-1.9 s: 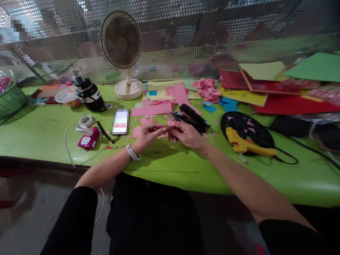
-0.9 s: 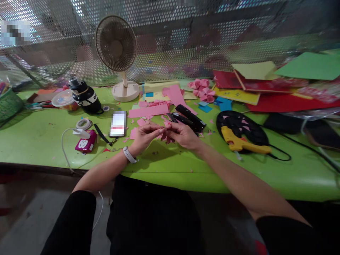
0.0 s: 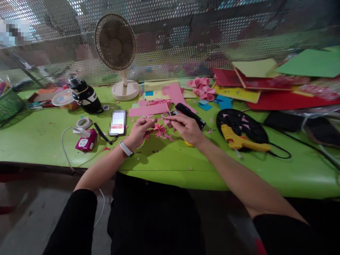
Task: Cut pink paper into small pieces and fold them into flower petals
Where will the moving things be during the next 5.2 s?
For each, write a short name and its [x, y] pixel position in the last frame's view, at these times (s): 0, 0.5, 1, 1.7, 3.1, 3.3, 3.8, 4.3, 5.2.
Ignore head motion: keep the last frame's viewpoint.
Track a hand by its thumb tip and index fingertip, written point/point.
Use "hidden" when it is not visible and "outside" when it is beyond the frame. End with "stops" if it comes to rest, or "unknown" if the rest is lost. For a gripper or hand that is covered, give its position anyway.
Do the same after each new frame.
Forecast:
left hand: [156, 120]/[154, 124] [161, 127]/[159, 129] [164, 129]/[164, 122] [164, 128]/[163, 126] [165, 130]/[164, 127] stops
right hand: [169, 122]/[164, 117] [163, 129]/[163, 128] [166, 125]/[165, 125] [178, 113]/[176, 114] [195, 148]/[193, 147] [201, 142]/[202, 143] [179, 130]/[178, 129] [168, 132]/[168, 132] [169, 130]/[169, 124]

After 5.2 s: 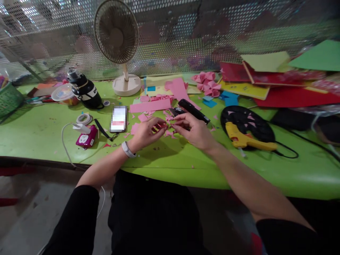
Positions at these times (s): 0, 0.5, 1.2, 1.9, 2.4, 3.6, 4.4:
pink paper flower: hidden hidden hidden [161, 127] [161, 122] [166, 122] [167, 122]
left hand: [167, 129]/[167, 126] [166, 130]/[168, 129] [166, 128]/[168, 127] [160, 127]/[158, 123] [156, 125]/[155, 125] [164, 126]/[164, 125] [164, 125]/[161, 125]
right hand: [171, 127]/[171, 121] [169, 130]/[166, 121] [170, 129]/[169, 127] [169, 140]/[167, 140] [168, 129]/[166, 127] [170, 124]/[170, 122] [170, 124]/[170, 122]

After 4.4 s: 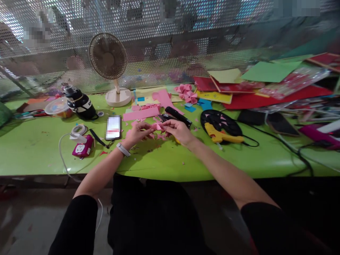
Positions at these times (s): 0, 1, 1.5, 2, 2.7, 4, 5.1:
yellow hot glue gun: [219, 136] [216, 133] [207, 104] [176, 121] [168, 128] stops
pink paper flower: [158, 127] [155, 125] [154, 123] [152, 122] [148, 123] stops
left hand: [156, 130]/[153, 130] [153, 129]/[152, 127] [152, 127]/[150, 125] stops
right hand: [160, 128]/[161, 127] [222, 136]/[219, 126] [191, 113]/[194, 110] [168, 129]/[168, 127] [165, 133]/[167, 131] [165, 136]/[169, 134] [166, 136]/[168, 134]

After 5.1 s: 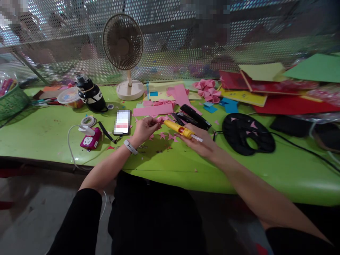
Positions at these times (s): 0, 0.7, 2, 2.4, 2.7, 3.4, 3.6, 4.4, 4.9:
yellow hot glue gun: [181, 130] [244, 130] [237, 142] stops
pink paper flower: [159, 121] [163, 119] [167, 120] [167, 120] [167, 120] [167, 120] [167, 120] [169, 125] [169, 125]
left hand: [163, 124]/[160, 125] [162, 122]/[158, 123] [165, 125]/[163, 122] [168, 130]/[164, 125] [168, 132]/[165, 126] [169, 131]/[165, 126] [169, 131]/[166, 126] [169, 130]/[168, 132] [169, 131]/[168, 133]
right hand: [178, 136]/[181, 134] [235, 135]/[243, 124] [170, 134]/[170, 135] [168, 131]/[169, 132] [169, 131]/[170, 132] [169, 133]/[169, 131] [169, 132]/[171, 132] [174, 128]/[174, 129] [173, 128]/[173, 130]

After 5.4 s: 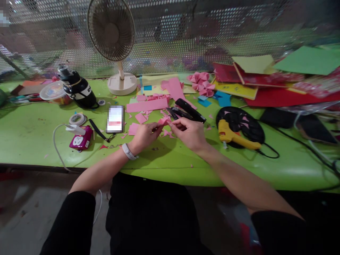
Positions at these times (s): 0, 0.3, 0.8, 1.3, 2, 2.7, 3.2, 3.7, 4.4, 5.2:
pink paper flower: [165, 122] [165, 122] [165, 122] [165, 122] [167, 122] [171, 116] [194, 89] hidden hidden hidden
left hand: [165, 127]/[163, 130] [166, 127]/[163, 130] [163, 128]/[163, 129] [163, 128]/[164, 129] [164, 131]/[163, 131] [158, 127]/[165, 118] [158, 127]/[164, 122] [163, 133]/[165, 131] [162, 137]/[168, 135] [162, 139]/[168, 137]
right hand: [168, 125]/[168, 126] [167, 126]/[168, 128] [165, 128]/[166, 127] [169, 127]/[170, 125] [169, 126]/[168, 119] [176, 119]/[173, 118] [198, 98]/[198, 97] unknown

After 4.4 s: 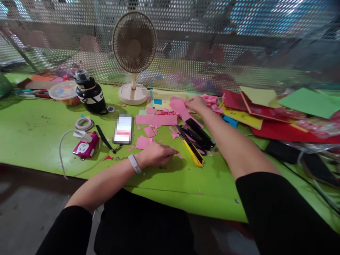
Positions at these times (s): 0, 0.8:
right hand: [186, 105]/[187, 103] [175, 103]/[178, 99]

